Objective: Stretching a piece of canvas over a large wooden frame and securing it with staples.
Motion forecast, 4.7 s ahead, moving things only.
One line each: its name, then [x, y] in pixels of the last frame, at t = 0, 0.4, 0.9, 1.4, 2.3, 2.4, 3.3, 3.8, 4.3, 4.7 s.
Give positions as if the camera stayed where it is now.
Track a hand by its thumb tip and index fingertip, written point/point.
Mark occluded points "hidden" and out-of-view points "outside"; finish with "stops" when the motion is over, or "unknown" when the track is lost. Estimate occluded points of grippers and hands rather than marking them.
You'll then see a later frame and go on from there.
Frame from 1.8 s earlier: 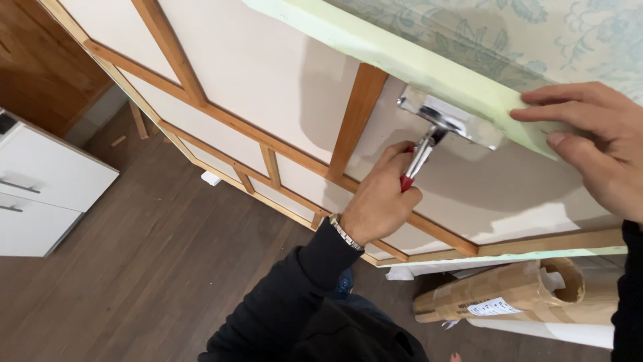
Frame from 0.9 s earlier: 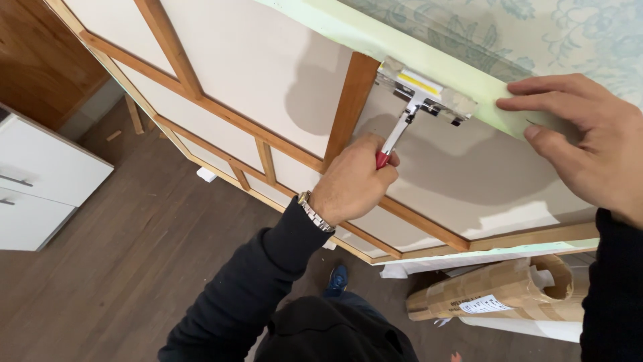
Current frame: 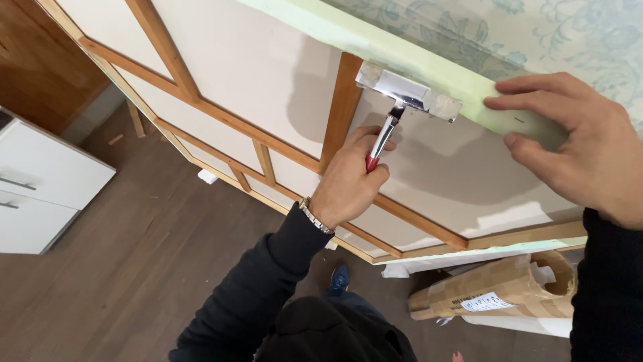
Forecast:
red-handled canvas pliers: [396, 112] [396, 114] [400, 108] [400, 110] [406, 95] [409, 93] [410, 91] [411, 90] [416, 93] [421, 87]
left hand: [380, 167]/[389, 145] [381, 170]/[393, 143] [382, 165]/[386, 152] [382, 163]/[386, 151] [398, 142]/[374, 141] [401, 138]/[383, 125] [397, 139]/[400, 126] [398, 134]/[401, 121] [401, 129]/[408, 112] [403, 123]/[411, 104]
right hand: [514, 138]/[493, 103] [497, 142]/[495, 100] [486, 147]/[492, 100] [487, 144]/[490, 100] [489, 131]/[495, 89] [489, 129]/[496, 87] [492, 120]/[514, 63] [493, 119]/[515, 64] [499, 112]/[517, 60] [500, 100]/[516, 51]

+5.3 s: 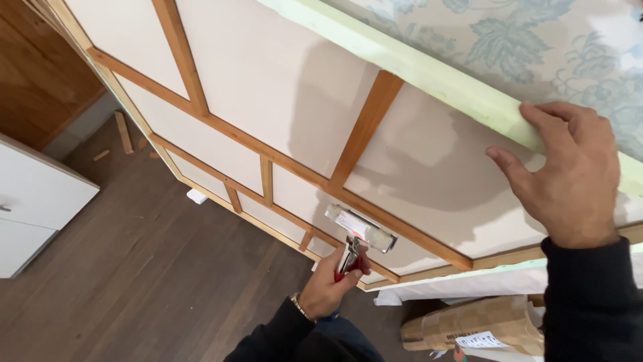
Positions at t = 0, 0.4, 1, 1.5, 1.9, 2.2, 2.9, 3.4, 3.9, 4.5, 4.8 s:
red-handled canvas pliers: [353, 246] [361, 240] [337, 274] [375, 272] [446, 271] [467, 275] [437, 158] [432, 143] [434, 133] [442, 133] [445, 128]
left hand: [358, 271]/[366, 249] [367, 269]/[376, 253] [331, 282]/[350, 286] [348, 230]/[362, 224] [439, 169]/[449, 163] [461, 126]/[467, 123] [414, 70]/[409, 86] [399, 64]/[395, 75] [398, 66]/[393, 76] [394, 68]/[390, 78] [392, 68]/[390, 76]
right hand: [500, 155]/[524, 115] [512, 126]/[522, 106] [326, 317]/[313, 280] [333, 298]/[344, 255] [404, 296]/[413, 265] [429, 298]/[432, 268] [408, 193]/[401, 182] [401, 178]/[394, 172] [407, 167]/[395, 175] [425, 160]/[406, 185] [429, 153]/[418, 184]

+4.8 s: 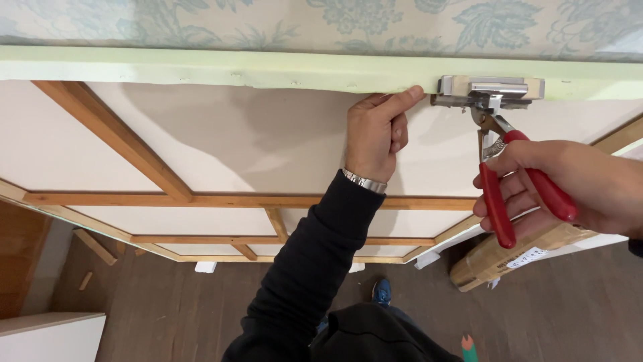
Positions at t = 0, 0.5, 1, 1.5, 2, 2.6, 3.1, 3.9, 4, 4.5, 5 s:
red-handled canvas pliers: [492, 123] [486, 123] [481, 129] [486, 125] [477, 120] [472, 105] [474, 112] [470, 111] [470, 111] [474, 108] [481, 106]
left hand: [416, 91]/[415, 100] [418, 90]/[412, 103] [419, 90]/[414, 100] [419, 90]/[416, 100] [464, 206]/[430, 168] [483, 168]/[452, 141] [487, 148]/[480, 171] [487, 157]/[465, 156] [487, 157]/[466, 157] [486, 155]/[473, 163] [488, 159]/[478, 168]
right hand: [493, 155]/[487, 184] [481, 173]/[469, 186] [478, 173]/[462, 189] [485, 172]/[470, 188] [461, 164]/[451, 175] [488, 155]/[455, 154] outside/[626, 124] [530, 50]/[510, 58] [519, 47]/[497, 59] [516, 44]/[487, 59] [519, 44]/[485, 59]

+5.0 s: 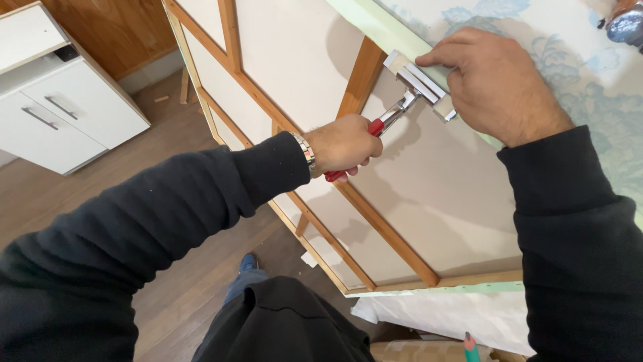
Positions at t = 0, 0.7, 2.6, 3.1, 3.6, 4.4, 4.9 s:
red-handled canvas pliers: [403, 104] [404, 109] [406, 112] [409, 116] [405, 124] [421, 103] [419, 105]
orange and chrome staple gun: [625, 22] [625, 22] hidden hidden [535, 114] hidden hidden
left hand: [377, 151]/[368, 157] [378, 145]/[379, 149] [385, 142]/[392, 132] [383, 144]/[388, 133] [376, 153]/[380, 139] [387, 136]/[390, 134] [385, 142]/[390, 135]
right hand: [456, 65]/[424, 60] [459, 68]/[438, 58] unknown

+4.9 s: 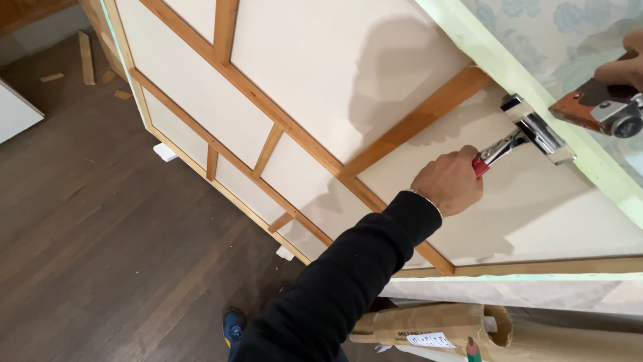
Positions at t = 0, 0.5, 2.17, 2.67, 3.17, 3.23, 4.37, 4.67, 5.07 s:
red-handled canvas pliers: [513, 140] [509, 139] [517, 121] [516, 129] [451, 82] [450, 85] [455, 80] [479, 78] [489, 83]
orange and chrome staple gun: hidden [591, 109] hidden hidden [524, 281] [501, 291] [385, 329] [376, 334] [365, 339]
left hand: [475, 174]/[470, 164] [472, 174]/[466, 165] [498, 162]/[489, 163] [491, 174]/[482, 174] [432, 131]/[420, 123] [429, 130]/[421, 119] [440, 125]/[425, 121] [465, 121]/[446, 114] [476, 118]/[452, 108]

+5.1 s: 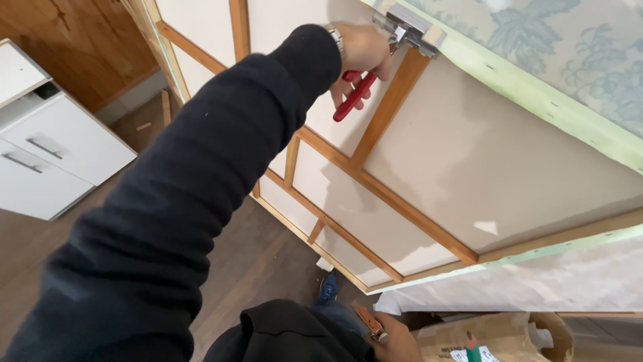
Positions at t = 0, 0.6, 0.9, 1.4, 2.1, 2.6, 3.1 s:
orange and chrome staple gun: [370, 323] [370, 328] [371, 327] [381, 329] [453, 268] [478, 152] [504, 29]
left hand: [388, 72]/[378, 71] [390, 76]/[379, 87] [376, 88]/[372, 91] [376, 86]/[370, 93] [379, 87]/[377, 82] [380, 85]/[379, 83] [380, 86]/[382, 84]
right hand: [368, 337]/[372, 314] [368, 337]/[373, 328] [370, 340]/[376, 325] [381, 340]/[384, 326] [434, 280]/[436, 256] unknown

